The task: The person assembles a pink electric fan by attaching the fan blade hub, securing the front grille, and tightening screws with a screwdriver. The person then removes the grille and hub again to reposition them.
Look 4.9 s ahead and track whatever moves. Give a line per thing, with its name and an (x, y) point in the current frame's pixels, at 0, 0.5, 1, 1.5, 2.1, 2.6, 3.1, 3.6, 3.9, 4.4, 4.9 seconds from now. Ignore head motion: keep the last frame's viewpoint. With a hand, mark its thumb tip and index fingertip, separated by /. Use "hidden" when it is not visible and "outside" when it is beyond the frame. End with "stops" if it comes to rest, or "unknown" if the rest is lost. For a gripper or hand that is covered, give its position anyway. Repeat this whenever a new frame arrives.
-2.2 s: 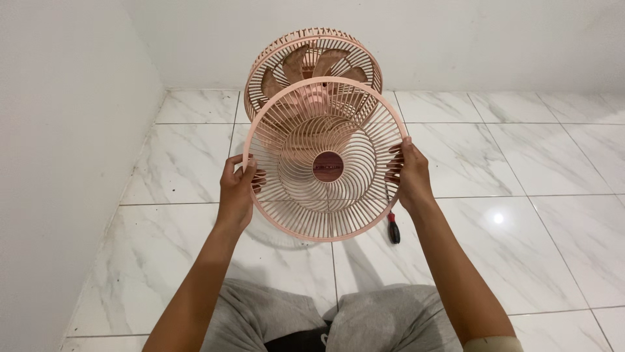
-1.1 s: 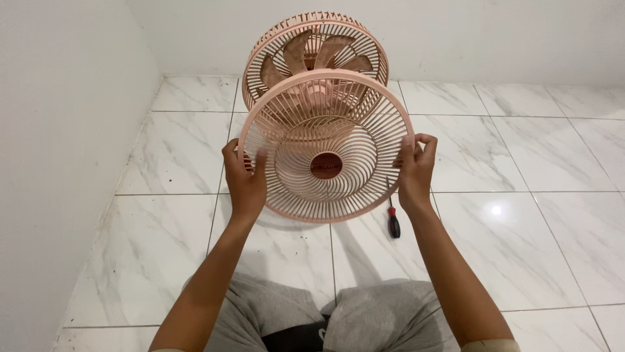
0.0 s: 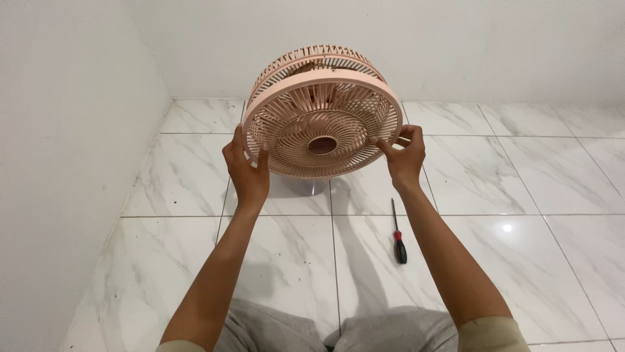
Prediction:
left hand: (267, 145)/(238, 125) (265, 138)/(240, 120) (266, 138)/(241, 118) (247, 120)/(247, 123) (249, 117)/(243, 121) (297, 72)/(292, 51) (296, 73)/(285, 59) (300, 73)/(288, 57) (276, 77)/(267, 60) (240, 148)/(252, 129) (250, 146)/(259, 129)
right hand: (372, 138)/(396, 132) (367, 130)/(392, 125) (366, 127)/(393, 118) (366, 127)/(390, 117) (367, 126)/(390, 117) (365, 128)/(386, 119) (362, 122)/(389, 109) (359, 71)/(372, 67) (376, 80)/(378, 75) (397, 134)/(368, 124) (388, 127)/(375, 118)

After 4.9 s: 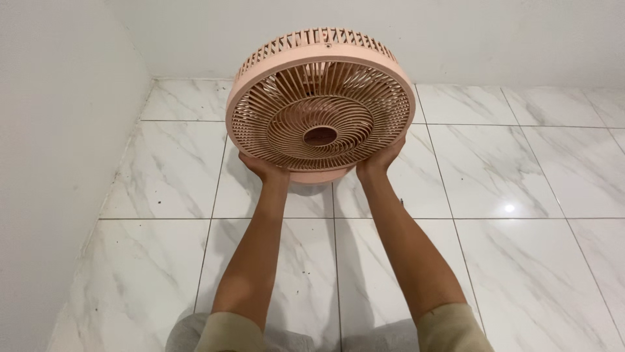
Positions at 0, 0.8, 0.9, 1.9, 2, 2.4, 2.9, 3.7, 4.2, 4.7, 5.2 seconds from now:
pink front fan grille: (320, 115) (328, 119) (327, 120) (331, 138) stops
red and black screwdriver: (405, 245) (405, 245) (405, 245) (405, 245) (405, 245) (405, 245) (408, 247) (411, 248) (408, 236) (393, 240) (378, 246)
left hand: (241, 143)/(251, 123) (298, 60)/(280, 36) (297, 62)/(279, 39) (381, 226)/(384, 191) (391, 242)/(394, 209) (393, 245)/(389, 223) (401, 232)/(394, 234) (402, 235)/(401, 242) (410, 235)/(410, 226) (401, 247)/(401, 235) (385, 253)/(385, 228)
right hand: (404, 124)/(388, 112) (367, 57)/(388, 35) (367, 59)/(386, 40) (430, 218)/(454, 183) (426, 238)/(447, 204) (430, 246)/(438, 228) (408, 268)/(419, 253) (405, 272)/(414, 260) (401, 266)/(407, 246) (384, 280)/(387, 249) (375, 295)/(378, 254)

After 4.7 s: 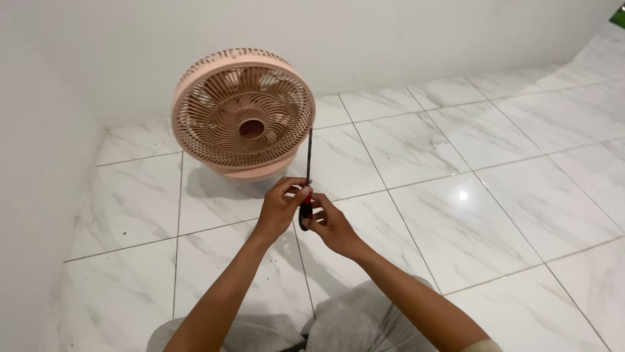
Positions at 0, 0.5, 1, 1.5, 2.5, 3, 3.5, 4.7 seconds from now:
red and black screwdriver: (308, 191) (289, 192) (275, 170) (276, 106) outside outside outside outside
left hand: (308, 190)/(310, 184) (289, 189)/(291, 175) (267, 171)/(263, 148) (246, 122)/(240, 108) (241, 41)/(240, 36) (242, 42)/(243, 40) (242, 45)/(242, 44) (245, 48)/(243, 44)
right hand: (304, 220)/(305, 199) (291, 224)/(291, 198) (296, 194)/(293, 178) (307, 105)/(310, 93) outside outside outside outside

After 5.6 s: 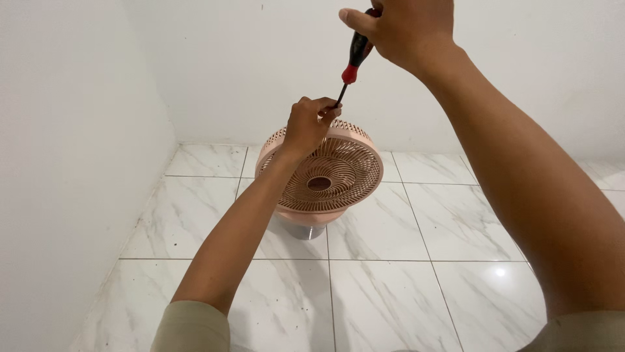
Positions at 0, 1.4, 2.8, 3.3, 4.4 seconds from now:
left hand: (341, 110)/(340, 105) (336, 111)/(334, 109) (330, 118)/(329, 115) stops
right hand: (348, 19)/(380, 30) (344, 26)/(369, 34) (358, 31)/(362, 17) (350, 27)/(377, 37) (343, 28)/(380, 37)

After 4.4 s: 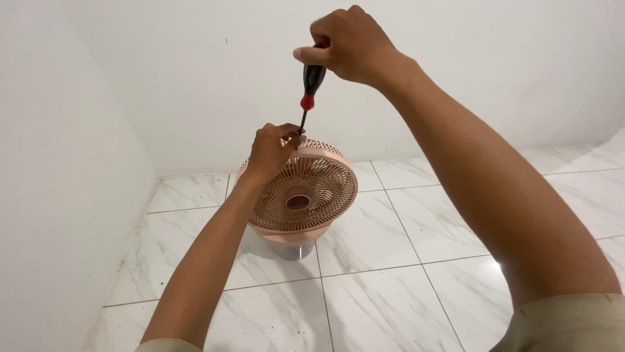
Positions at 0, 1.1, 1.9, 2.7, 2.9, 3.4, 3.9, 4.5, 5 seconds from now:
right hand: (296, 55)/(333, 59) (305, 63)/(325, 47) (301, 78)/(317, 60) (305, 72)/(306, 59) (309, 66)/(316, 59) (296, 60)/(303, 58) (294, 54)/(322, 63) (304, 50)/(305, 47) (283, 51)/(323, 66)

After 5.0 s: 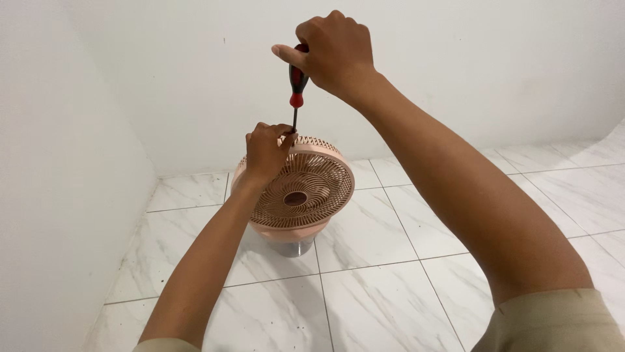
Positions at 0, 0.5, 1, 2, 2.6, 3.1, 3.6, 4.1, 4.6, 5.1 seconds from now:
red and black screwdriver: (297, 100) (295, 95) (299, 101) (319, 116) (346, 181) (372, 220) (380, 249) (387, 273) stops
left hand: (296, 134)/(294, 131) (294, 131)/(294, 130) (294, 132)/(295, 130) (291, 129)/(289, 123) (327, 162)/(317, 142) (362, 213)/(367, 205) (368, 242)/(379, 247) (378, 267)/(385, 273) (378, 274)/(385, 282) (383, 274)/(389, 284)
right hand: (276, 50)/(316, 64) (287, 53)/(304, 51) (280, 53)/(314, 64) (330, 108)/(350, 100) (355, 202)/(358, 193) (376, 242)/(375, 237) (384, 268)/(384, 260) (386, 287)/(390, 283) stops

